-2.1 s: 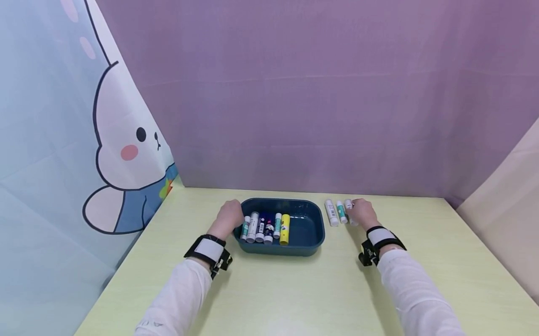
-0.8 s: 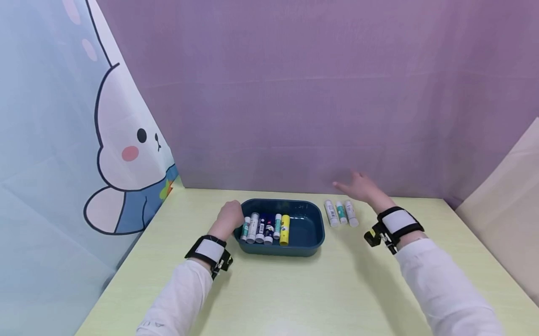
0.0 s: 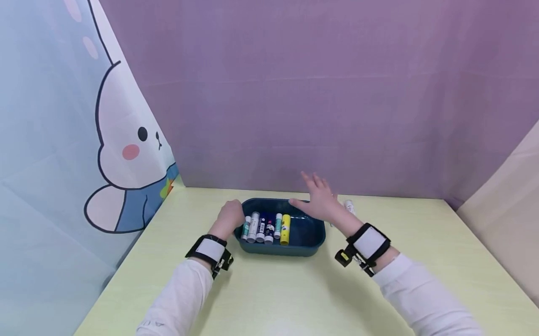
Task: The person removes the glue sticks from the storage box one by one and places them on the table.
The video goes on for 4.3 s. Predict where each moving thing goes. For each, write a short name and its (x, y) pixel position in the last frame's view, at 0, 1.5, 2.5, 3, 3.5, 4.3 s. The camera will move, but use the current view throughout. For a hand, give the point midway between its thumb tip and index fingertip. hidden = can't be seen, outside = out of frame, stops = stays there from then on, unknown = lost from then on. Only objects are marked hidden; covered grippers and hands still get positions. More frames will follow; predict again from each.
yellow glue stick: (286, 230) (286, 230) (286, 228) (287, 229) (288, 229) (300, 211)

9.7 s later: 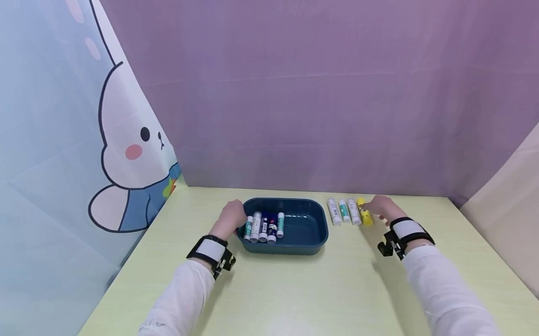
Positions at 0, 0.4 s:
right hand: (367, 206) (359, 179)

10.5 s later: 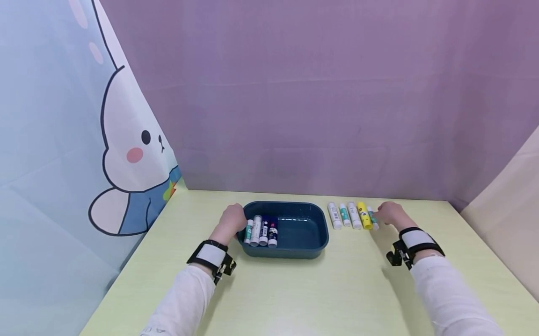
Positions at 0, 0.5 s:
right hand: (377, 214) (369, 185)

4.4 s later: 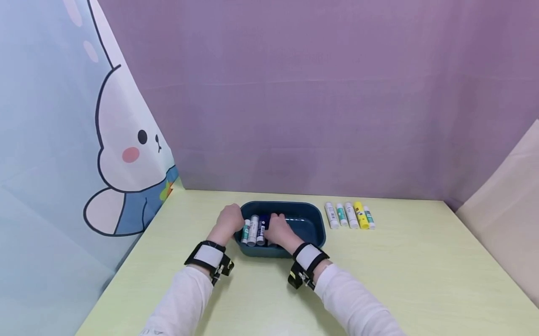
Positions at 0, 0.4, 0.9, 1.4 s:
dark blue glue stick with white base: (271, 231) (274, 230) (283, 220) (297, 198)
right hand: (267, 223) (268, 220) (275, 214) (289, 199)

